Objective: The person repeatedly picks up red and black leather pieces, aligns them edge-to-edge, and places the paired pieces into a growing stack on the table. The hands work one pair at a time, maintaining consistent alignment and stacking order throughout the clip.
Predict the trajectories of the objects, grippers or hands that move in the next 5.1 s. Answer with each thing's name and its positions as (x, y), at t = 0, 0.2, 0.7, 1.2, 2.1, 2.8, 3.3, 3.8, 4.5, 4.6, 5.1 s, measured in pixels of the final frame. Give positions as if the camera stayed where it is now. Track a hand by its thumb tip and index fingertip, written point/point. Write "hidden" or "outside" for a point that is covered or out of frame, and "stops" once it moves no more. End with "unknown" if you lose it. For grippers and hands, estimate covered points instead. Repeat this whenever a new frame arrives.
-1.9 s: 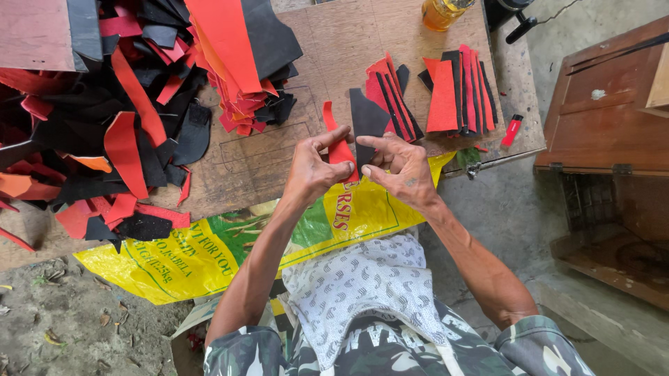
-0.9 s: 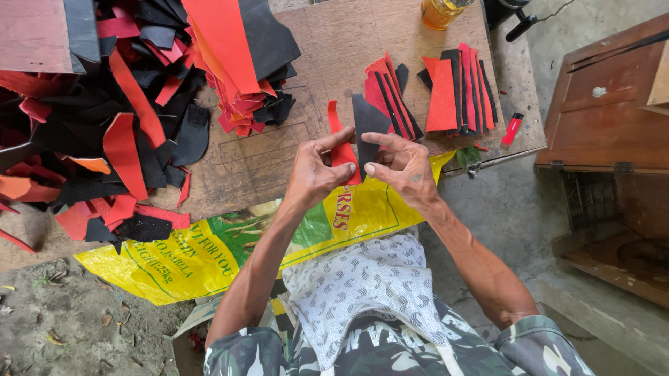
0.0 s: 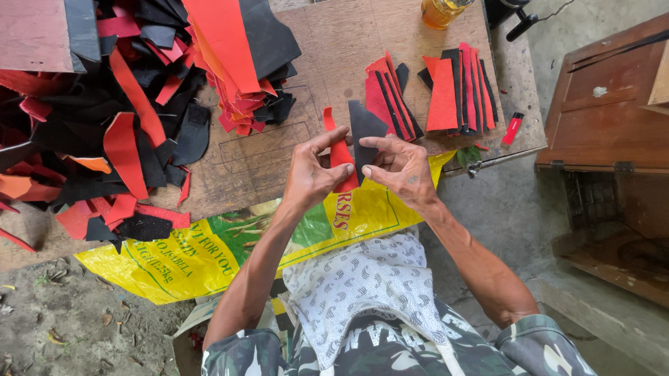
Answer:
left hand: (350, 168)/(345, 129) (349, 168)/(344, 128) (354, 163)/(356, 121) (346, 157)/(350, 116) (348, 164)/(347, 124) stops

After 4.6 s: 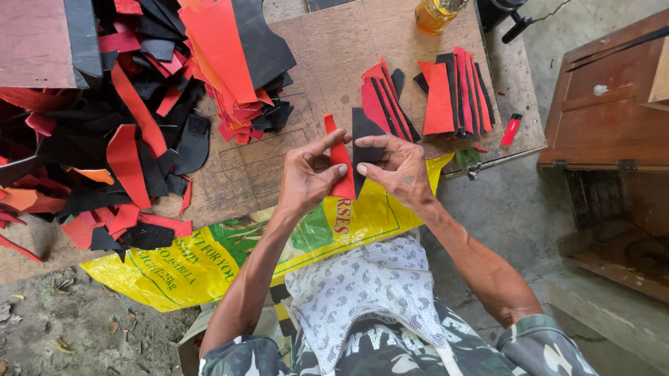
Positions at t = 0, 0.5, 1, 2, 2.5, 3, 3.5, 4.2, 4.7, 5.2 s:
orange-red tapered leather piece: (340, 160) (339, 160) (340, 161) (344, 166) (343, 170) (342, 170) (342, 172) (341, 175) stops
wide black leather piece: (367, 144) (365, 145) (364, 147) (369, 155) (367, 159) (366, 161) (364, 162) (363, 166) stops
left hand: (344, 168)/(342, 131) (345, 169)/(343, 132) (346, 170)/(345, 134) (349, 170)/(348, 140) stops

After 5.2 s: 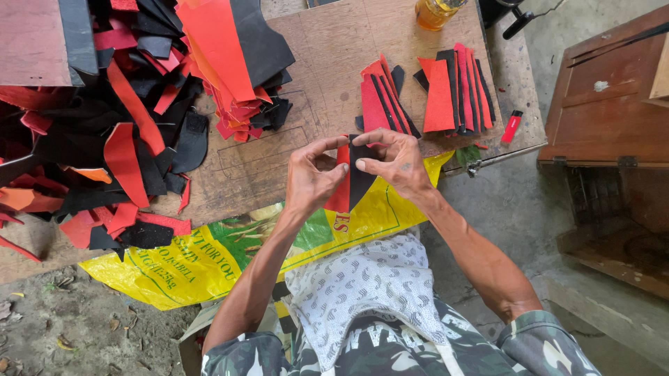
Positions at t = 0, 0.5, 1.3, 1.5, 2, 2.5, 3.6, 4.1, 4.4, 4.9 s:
orange-red tapered leather piece: (341, 176) (340, 176) (340, 181) (340, 186) (342, 188) (340, 187) (340, 186) (342, 189) (346, 191) (342, 185)
wide black leather piece: (362, 167) (362, 167) (361, 174) (362, 178) (363, 180) (362, 180) (362, 180) (362, 183) (362, 184) (360, 174)
left hand: (343, 167)/(345, 141) (343, 162)/(342, 141) (343, 161)/(344, 143) (345, 157)/(344, 141) (340, 155)/(344, 149) (339, 155)/(341, 146) (341, 155)/(335, 143) (347, 158)/(341, 146) (347, 160)/(346, 147) (337, 149)/(328, 132)
right hand: (361, 165)/(358, 143) (358, 163)/(358, 143) (359, 163)/(357, 148) (358, 161)/(360, 140) (358, 161)/(357, 146) (358, 161)/(357, 146) (357, 158)/(358, 149) (357, 161)/(356, 145) (357, 158)/(357, 140) (357, 160)/(354, 162)

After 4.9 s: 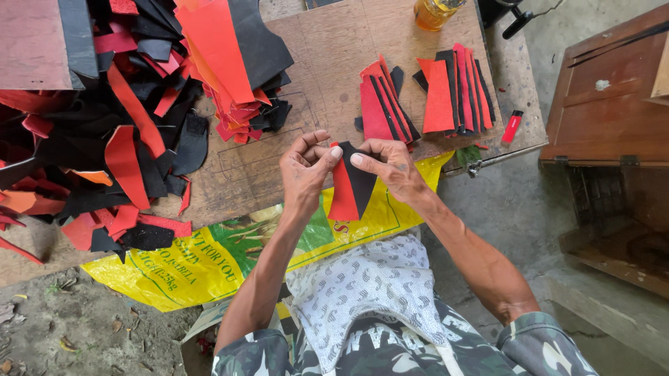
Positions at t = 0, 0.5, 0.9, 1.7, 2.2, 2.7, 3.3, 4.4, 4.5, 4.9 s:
orange-red tapered leather piece: (342, 185) (337, 176) (342, 176) (330, 169) (324, 164) (335, 159) (322, 157) (205, 43) stops
wide black leather piece: (360, 174) (352, 155) (351, 150) (343, 146) (337, 137) (348, 134) (340, 132) (223, 22) stops
left hand: (337, 149)/(327, 133) (328, 133)/(313, 129) (333, 148)/(316, 127) (333, 162)/(322, 133) (323, 147)/(310, 120) (335, 159)/(322, 115) (327, 147)/(315, 109) (339, 134)/(341, 119) (379, 153)/(378, 125) (389, 161)/(390, 127)
right hand: (357, 160)/(354, 162) (349, 162)/(338, 149) (345, 163)/(338, 155) (342, 176)/(336, 169) (343, 180)/(341, 175) (350, 157)/(342, 144) (334, 178)/(342, 138) (429, 131)/(429, 112) (425, 131)/(424, 112) (419, 136)/(416, 109)

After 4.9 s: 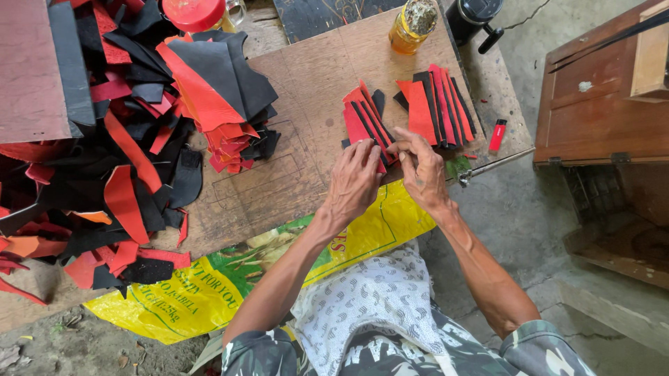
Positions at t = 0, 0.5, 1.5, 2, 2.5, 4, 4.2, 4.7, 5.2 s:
crimson tapered leather piece: (360, 133) (357, 130) (338, 190) (312, 168) (315, 158) (325, 147) (324, 146) (322, 145) (319, 144)
narrow black tapered leather piece: (369, 131) (363, 127) (339, 182) (361, 165) (379, 136) (348, 153) stops
left hand: (379, 178)/(376, 146) (357, 146)/(356, 140) (326, 175)/(332, 176) (291, 160)/(301, 164) (317, 170)/(286, 140) (329, 185)/(320, 141) (330, 188)/(319, 140) (332, 184)/(322, 143) (332, 183)/(315, 138)
right hand: (404, 152)/(398, 128) (388, 157)/(379, 143) (346, 181)/(339, 150) (372, 163)/(384, 152) (380, 159)/(386, 140) (351, 179)/(352, 146) (351, 179)/(352, 146) (345, 186)/(347, 142) (345, 185)/(345, 148)

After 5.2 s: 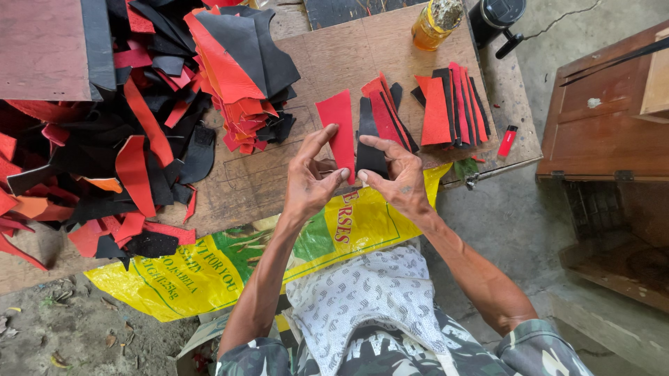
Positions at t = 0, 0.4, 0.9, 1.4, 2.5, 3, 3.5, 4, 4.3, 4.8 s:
crimson tapered leather piece: (339, 132) (338, 132) (339, 131) (339, 132) (342, 143) (341, 150) (342, 153) (343, 155) stops
narrow black tapered leather piece: (370, 143) (370, 144) (370, 143) (371, 145) (370, 151) (368, 157) (369, 160) (370, 161) (370, 165) (371, 168)
left hand: (349, 172)/(336, 125) (348, 173)/(334, 123) (349, 173)/(335, 123) (349, 171)/(335, 125) (352, 170)/(349, 140) (351, 166)/(348, 138) (352, 166)/(349, 142) (350, 163)/(349, 142) (355, 169)/(351, 145) (353, 166)/(349, 139)
right hand: (361, 176)/(364, 139) (361, 177)/(363, 139) (363, 177)/(363, 138) (359, 176)/(364, 138) (362, 177)/(361, 147) stops

